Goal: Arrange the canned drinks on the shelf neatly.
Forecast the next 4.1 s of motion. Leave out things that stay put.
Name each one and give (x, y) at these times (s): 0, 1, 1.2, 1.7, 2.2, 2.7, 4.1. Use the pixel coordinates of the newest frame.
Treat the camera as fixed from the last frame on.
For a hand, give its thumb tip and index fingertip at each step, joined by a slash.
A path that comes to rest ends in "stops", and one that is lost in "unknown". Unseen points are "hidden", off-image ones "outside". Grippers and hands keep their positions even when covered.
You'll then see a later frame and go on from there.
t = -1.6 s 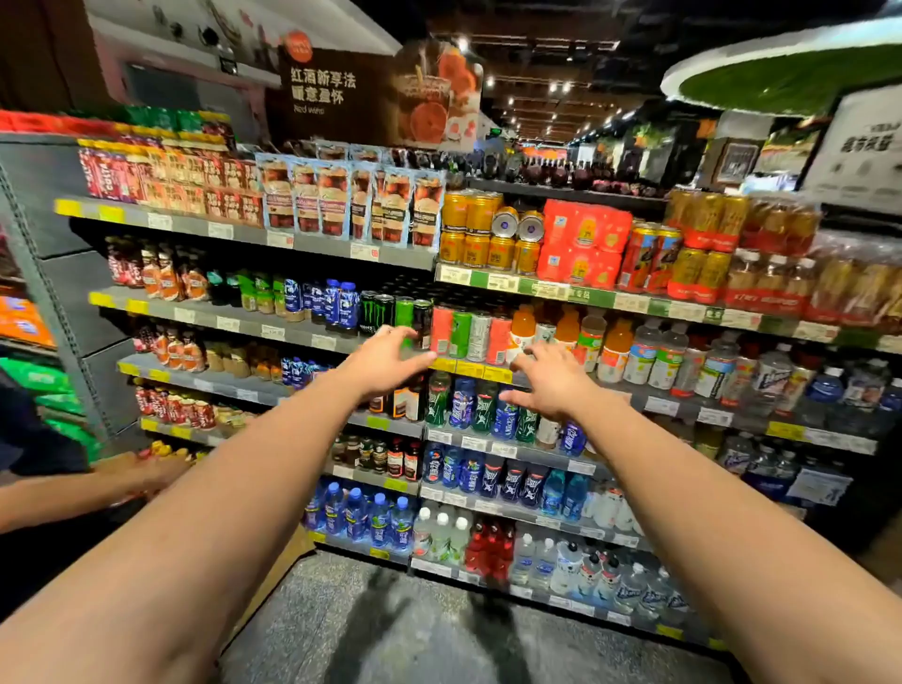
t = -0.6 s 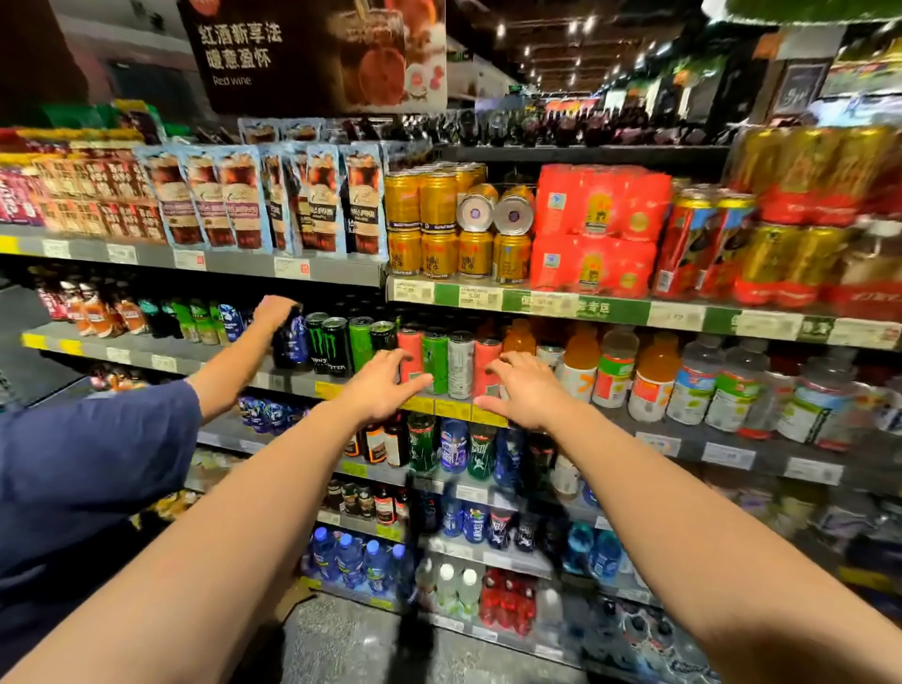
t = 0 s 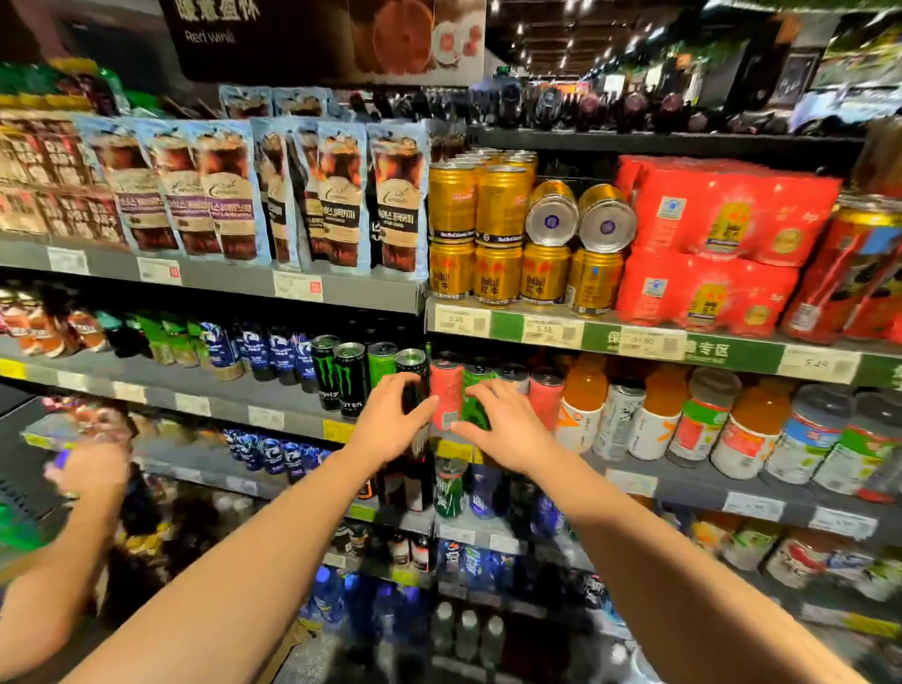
green Monster can: (382, 364) (382, 364) (380, 373) (362, 379) (328, 380) (345, 376) (403, 375)
black Monster can: (411, 374) (411, 374) (407, 379) (405, 383) (383, 374) (373, 365) hidden
left hand: (434, 397)/(417, 379) (388, 375)/(375, 356) (389, 377)/(373, 363) (379, 398)/(351, 388) (334, 376)/(302, 380) (354, 375)/(324, 375) (426, 377)/(397, 366)
right hand: (452, 422)/(468, 389) (397, 379)/(414, 363) (397, 383)/(415, 371) (402, 385)/(419, 373) (373, 373)/(390, 360) (380, 371)/(383, 355) (463, 387)/(477, 375)

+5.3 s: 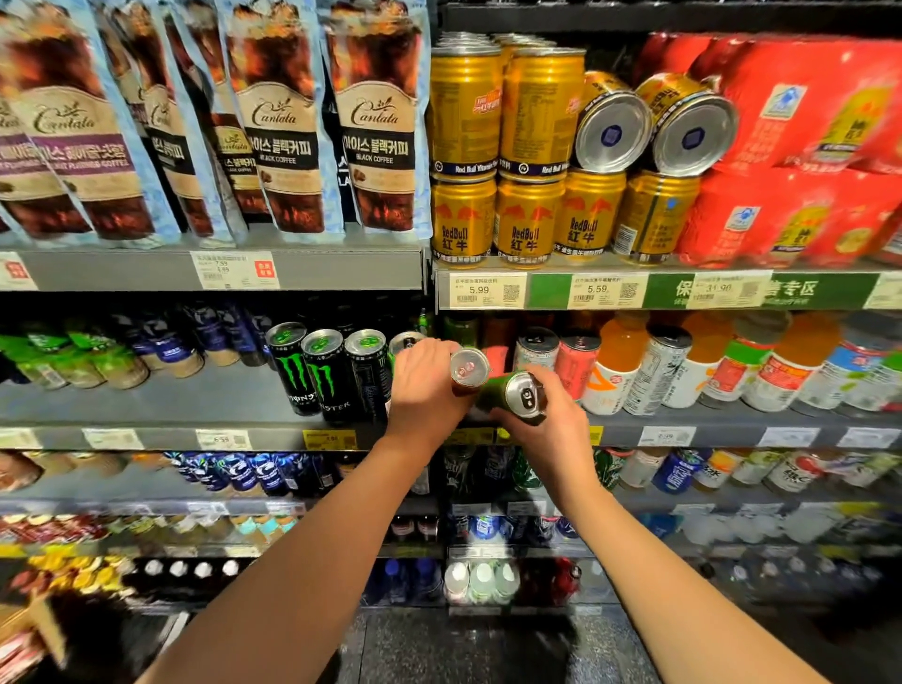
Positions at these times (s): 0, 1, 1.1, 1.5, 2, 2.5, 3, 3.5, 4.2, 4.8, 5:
pink can: (467, 372) (405, 408) (390, 413) (371, 434) (370, 429) (423, 417) (423, 418) (463, 410) (489, 367) (494, 362) (493, 359)
green Monster can: (512, 394) (502, 382) (488, 378) (456, 369) stops
silver-white can: (536, 351) (536, 351) (536, 351) (536, 351) (536, 351) (527, 368) (526, 375) (550, 376) (640, 397) (666, 410) (665, 416)
left hand: (467, 380)/(457, 374) (405, 400)/(364, 378) (391, 406)/(348, 386) (361, 421)/(329, 406) (375, 425)/(337, 402) (430, 413)/(394, 382) (433, 417)/(396, 385) (483, 404)/(444, 380) (517, 367)/(469, 357) (525, 357)/(474, 353) (524, 353)/(479, 350)
right hand: (491, 412)/(518, 368) (495, 392)/(517, 359) (482, 383)/(503, 350) (445, 358)/(475, 339) (433, 359)/(474, 342) (515, 376)/(544, 349) (512, 378)/(541, 376) (540, 380)/(579, 352) (638, 408)/(672, 375) (665, 422)/(686, 385) (666, 422)/(686, 388)

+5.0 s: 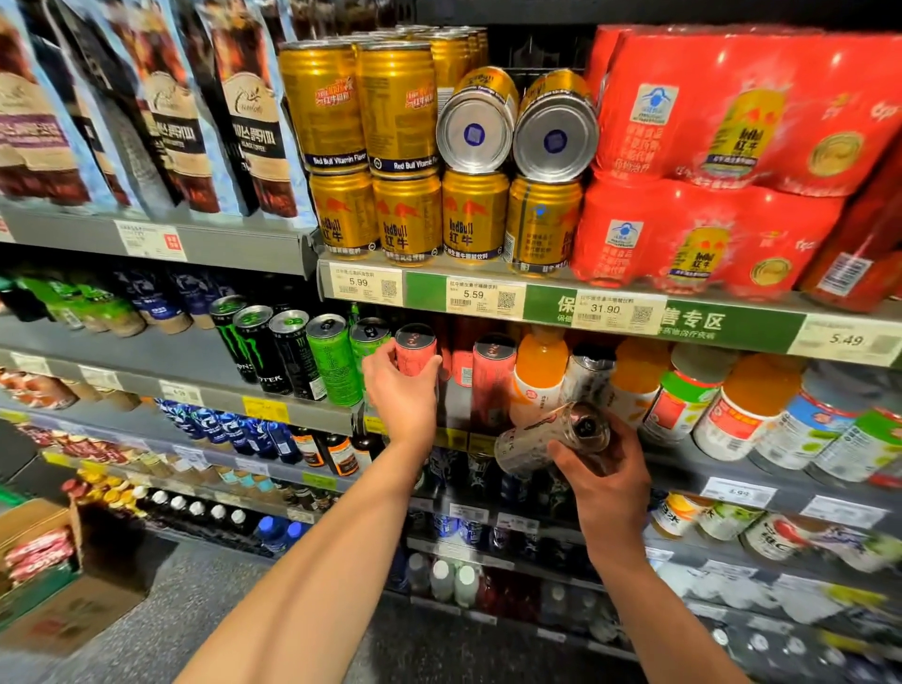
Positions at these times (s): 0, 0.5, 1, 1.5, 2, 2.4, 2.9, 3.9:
silver-white can: (551, 439) (575, 451) (597, 472) (541, 417) (503, 382) (490, 370) stops
pink can: (492, 379) (491, 373) (477, 371) (455, 370) (442, 368) (446, 369) (453, 360) (452, 369)
left hand: (436, 353)/(396, 344) (522, 389)/(501, 370) (505, 390)/(468, 363) (475, 388)/(444, 364) (472, 385)/(451, 373) (463, 387)/(435, 369) (466, 381)/(441, 368) (558, 410)/(537, 382)
right hand: (548, 445)/(586, 414) (572, 457)/(610, 428) (575, 462)/(606, 431) (520, 417)/(555, 388) (481, 387)/(515, 358) (469, 376)/(499, 364) (464, 366)/(509, 364) (569, 390)/(599, 364)

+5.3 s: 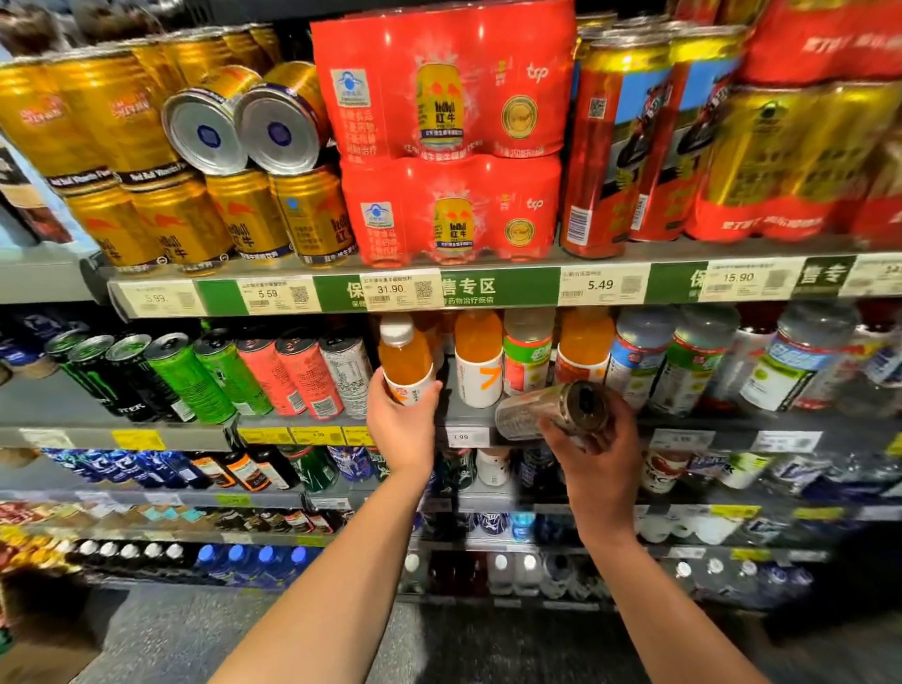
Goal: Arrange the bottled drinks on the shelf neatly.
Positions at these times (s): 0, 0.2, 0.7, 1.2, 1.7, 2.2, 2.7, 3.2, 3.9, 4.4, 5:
orange drink bottle: (406, 361) (383, 389) (307, 392) (288, 386) (332, 395) (409, 379) (424, 358) (432, 356) (431, 363) stops
silver-white can: (551, 410) (519, 398) (408, 365) (388, 370) stops
clear bottle with green label: (527, 353) (527, 353) (527, 353) (527, 353) (527, 353) (527, 353) (527, 353) (527, 353) (529, 346) (529, 344) (585, 386)
left hand: (437, 382)/(395, 370) (424, 398)/(372, 384) (343, 416)/(298, 388) (311, 417)/(283, 382) (352, 425)/(325, 385) (449, 396)/(406, 383) (460, 373)/(406, 366) (467, 378)/(414, 369) (491, 366)/(459, 346) (481, 372)/(456, 346) (508, 374)/(481, 348)
right hand: (540, 422)/(584, 388) (504, 414)/(545, 375) (396, 376)/(422, 344) (370, 368)/(398, 360) (382, 379)/(388, 361) (492, 389)/(512, 379) (515, 404)/(530, 387) (529, 395)/(551, 372) (509, 358)/(551, 332) (499, 363)/(548, 344) (554, 386)/(609, 373)

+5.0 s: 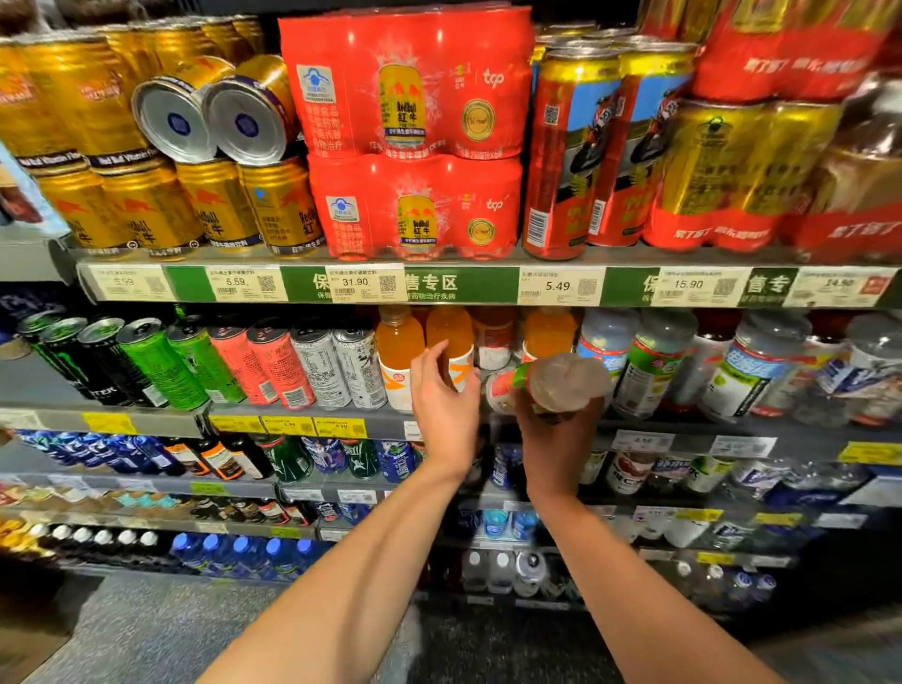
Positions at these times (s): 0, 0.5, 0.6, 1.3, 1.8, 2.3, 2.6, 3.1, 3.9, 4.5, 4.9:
clear bottle with green label: (547, 385) (625, 427) (632, 431) (595, 384) (556, 359) (552, 352) stops
orange drink bottle: (548, 336) (547, 348) (546, 349) (502, 357) (495, 356) (493, 356) (494, 355) (493, 362) stops
clear bottle with green label: (653, 364) (653, 364) (653, 364) (653, 364) (653, 364) (653, 364) (653, 364) (653, 361) (649, 358) (733, 387) (789, 422)
left hand: (474, 370)/(449, 344) (570, 365)/(534, 347) (574, 367)/(534, 349) (535, 375)/(484, 347) (524, 375)/(475, 351) (519, 369)/(470, 356) (512, 373)/(470, 361) (605, 403)/(578, 379) (613, 387)/(580, 363) (622, 390)/(582, 364) (637, 371)/(582, 364)
right hand: (513, 383)/(569, 372) (593, 432)/(660, 406) (601, 440)/(661, 417) (565, 391)/(618, 363) (531, 376)/(584, 344) (529, 352)/(573, 351) (539, 365)/(583, 347) (625, 378)/(681, 363) (624, 367)/(675, 353) (696, 397)/(757, 378) (752, 437)/(805, 411)

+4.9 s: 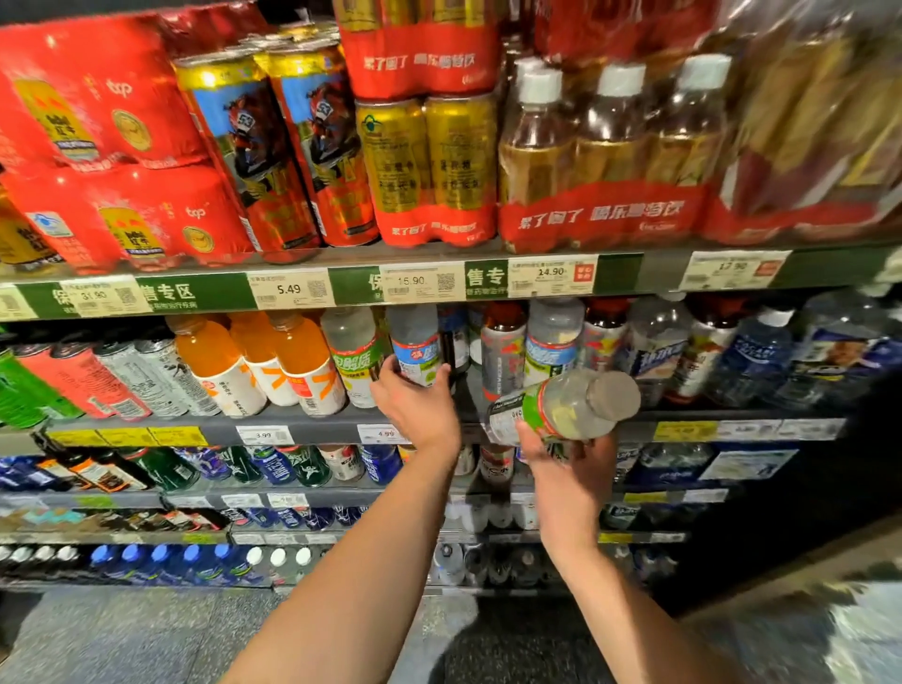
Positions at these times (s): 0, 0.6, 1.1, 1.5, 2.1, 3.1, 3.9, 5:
clear bottle with blue label: (417, 346) (447, 349) (460, 345) stops
clear bottle with green label: (564, 408) (593, 406) (489, 383) (416, 355) (408, 357) stops
clear bottle with blue label: (551, 343) (551, 343) (551, 343) (551, 343) (551, 343) (551, 346) (601, 382) (706, 417)
red-capped Red Bull bottle: (503, 350) (503, 350) (503, 350) (503, 350) (503, 350) (503, 350) (507, 351) (551, 348)
left hand: (445, 364)/(396, 360) (467, 376)/(428, 354) (388, 377)/(359, 372) (373, 379)/(336, 357) (353, 394)/(337, 365) (514, 393)/(485, 362) (529, 381)/(487, 356) (570, 372)/(526, 351)
right hand: (515, 425)/(573, 397) (546, 425)/(609, 387) (443, 406)/(502, 367) (375, 377)/(425, 347) (373, 363)/(425, 344) (522, 363)/(580, 340) (560, 398)/(615, 379) (659, 432)/(695, 416)

